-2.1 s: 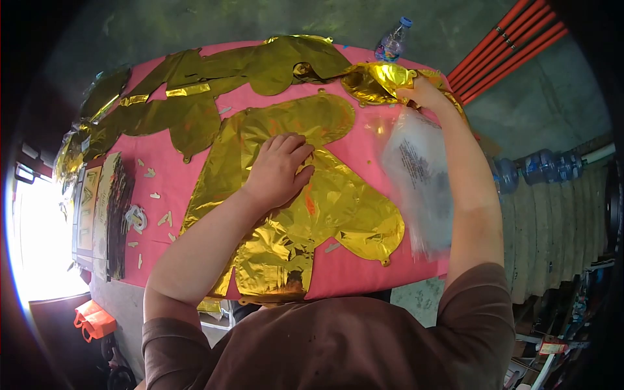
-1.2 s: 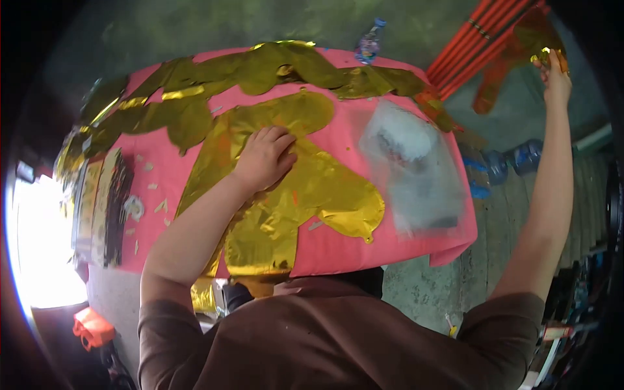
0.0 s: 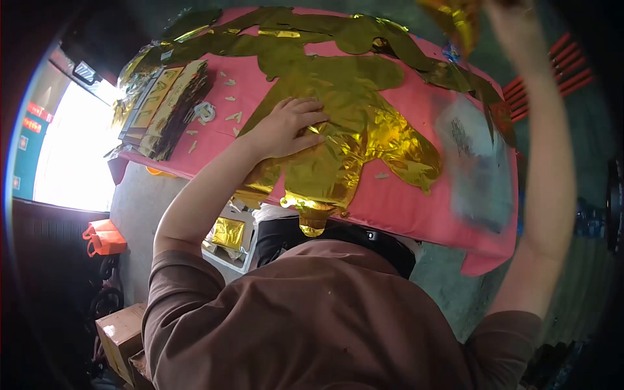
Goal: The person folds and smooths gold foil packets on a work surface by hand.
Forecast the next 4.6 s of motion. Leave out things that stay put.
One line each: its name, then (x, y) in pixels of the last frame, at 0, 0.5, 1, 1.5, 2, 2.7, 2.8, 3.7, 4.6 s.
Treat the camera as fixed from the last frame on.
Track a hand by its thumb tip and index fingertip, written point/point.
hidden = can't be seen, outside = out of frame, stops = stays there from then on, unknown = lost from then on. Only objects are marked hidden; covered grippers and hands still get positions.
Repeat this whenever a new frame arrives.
gold foil balloon: (456, 19) (357, 112) (362, 116) stops
gold foil balloon: (400, 41) (400, 41) (400, 41) (402, 43) (402, 43) (402, 44) (403, 45) (565, 84) (377, 79)
left hand: (318, 140)/(325, 117) (305, 135)/(318, 117) (306, 137)/(322, 115) (312, 137)/(323, 114) stops
right hand: outside (347, 164)/(329, 142) (430, 85)/(434, 83) (420, 77)/(429, 80) (434, 79)/(437, 81) (427, 73)/(432, 76) (428, 74)/(433, 77) unknown

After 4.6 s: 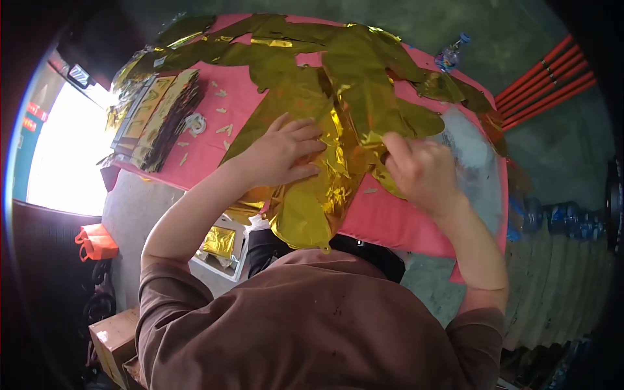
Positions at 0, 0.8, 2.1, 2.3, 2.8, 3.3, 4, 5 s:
gold foil balloon: (366, 97) (324, 168) (325, 147) (334, 131) (345, 130) (337, 122) (324, 134) (312, 156)
left hand: (313, 167)/(321, 142) (288, 160)/(292, 146) (299, 129)/(301, 118) (323, 104)/(315, 90) (337, 96)/(325, 101) (314, 92)/(302, 95) (306, 90)/(297, 86) (274, 166)/(280, 153)
right hand: (397, 151)/(392, 144) (357, 224)/(354, 197) (298, 199)/(309, 155) (298, 199)/(309, 156) (299, 201)/(311, 157) (301, 195)/(311, 153) (302, 191)/(310, 154) (345, 206)/(347, 183)

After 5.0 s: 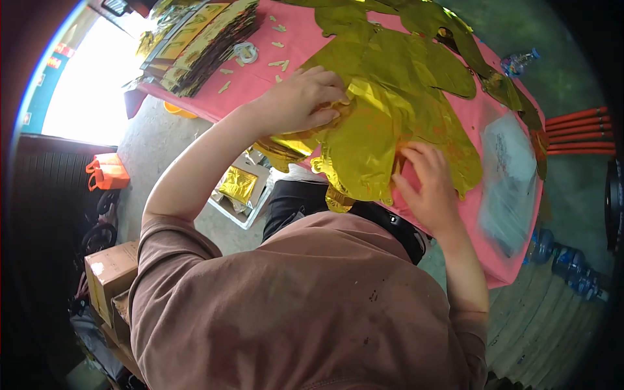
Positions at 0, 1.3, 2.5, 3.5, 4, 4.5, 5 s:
gold foil balloon: (385, 112) (385, 90) (389, 102) (391, 105) (386, 104) (382, 113) (379, 112)
left hand: (332, 113)/(341, 101) (356, 48)/(359, 35) (356, 58)/(357, 45) (377, 58)/(367, 55) (357, 52)/(347, 49) (342, 100)/(345, 92) (337, 110)/(341, 96)
right hand: (399, 177)/(407, 153) (407, 117)/(414, 91) (408, 131)/(416, 101) (406, 130)/(415, 100) (404, 132)/(411, 103) (409, 138)/(417, 106) (403, 149)/(413, 112)

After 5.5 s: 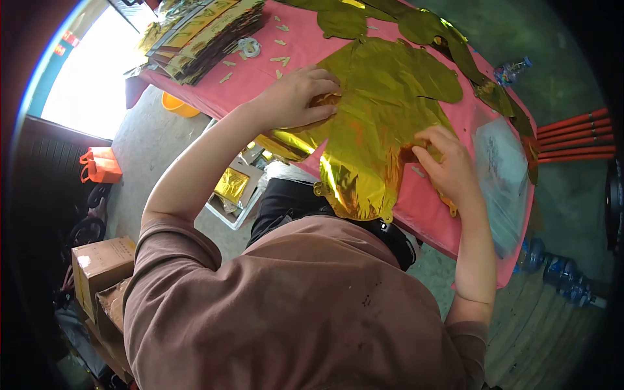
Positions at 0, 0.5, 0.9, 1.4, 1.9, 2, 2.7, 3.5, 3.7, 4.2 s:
gold foil balloon: (380, 112) (377, 111) (376, 111) (378, 102) (378, 98) (379, 100) (377, 100) (378, 102) (380, 102) (382, 110)
left hand: (330, 108)/(336, 92) (331, 108)/(335, 93) (331, 107)/(335, 95) (352, 70)/(354, 59) (354, 58)/(354, 49) (354, 58)/(354, 48) (357, 59)/(359, 46) (358, 62)/(362, 46) (359, 61)/(362, 49) (409, 86)/(412, 79)
right hand: (417, 153)/(417, 138) (412, 169)/(410, 159) (410, 168)/(409, 160) (399, 145)/(402, 118) (395, 145)/(399, 115) (395, 143)/(399, 114) (393, 142)/(398, 111) stops

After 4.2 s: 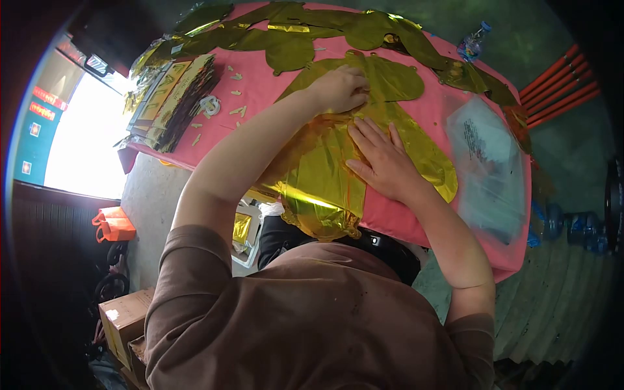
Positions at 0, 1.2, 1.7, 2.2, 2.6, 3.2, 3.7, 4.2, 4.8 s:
gold foil balloon: (341, 132) (357, 137) (351, 137) (330, 148) (324, 148) (325, 140) stops
left hand: (363, 98)/(366, 90) (366, 99)/(369, 88) (362, 100)/(367, 90) (354, 92)/(352, 88) (351, 92)/(354, 87) (342, 58)/(347, 52) (368, 83)/(370, 70) (367, 81)/(370, 66) (335, 59)/(328, 47)
right hand: (351, 162)/(354, 127) (433, 158)/(440, 155) (383, 112)/(385, 114) (369, 129)/(368, 111) (349, 145)/(360, 112) (348, 148)/(360, 114) (348, 149)/(360, 114) (337, 145)/(349, 109) (336, 146)/(347, 109)

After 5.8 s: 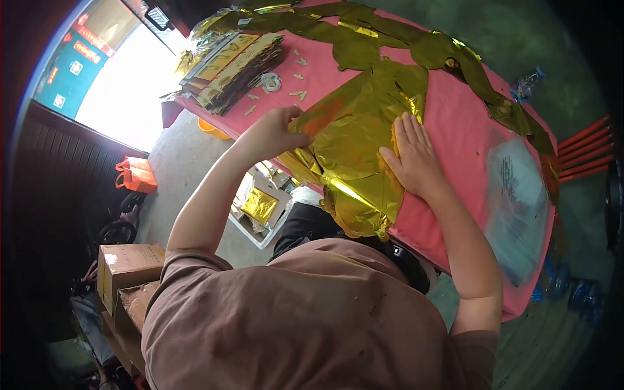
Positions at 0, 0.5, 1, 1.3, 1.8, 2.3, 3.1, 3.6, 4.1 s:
gold foil balloon: (312, 136) (326, 154) (311, 143) (336, 155) (358, 180) (367, 168) (364, 175) (364, 168) (371, 167)
gold foil balloon: (369, 146) (377, 144) (374, 144) (380, 139) (396, 101) (399, 95) (395, 97) (388, 106) (393, 113)
left hand: (310, 139)/(303, 126) (329, 164)/(320, 141) (296, 142)/(291, 127) (340, 165)/(334, 138) (368, 158)/(373, 145) (377, 150)/(379, 112) (370, 149)/(374, 112) (327, 187)/(347, 167) (342, 166)/(359, 155)
right hand: (385, 149)/(402, 117) (380, 155)/(401, 117) (375, 161)/(394, 117) (373, 166)/(393, 117) (395, 166)/(392, 118) (394, 159)/(391, 118) (380, 157)/(390, 119) unknown

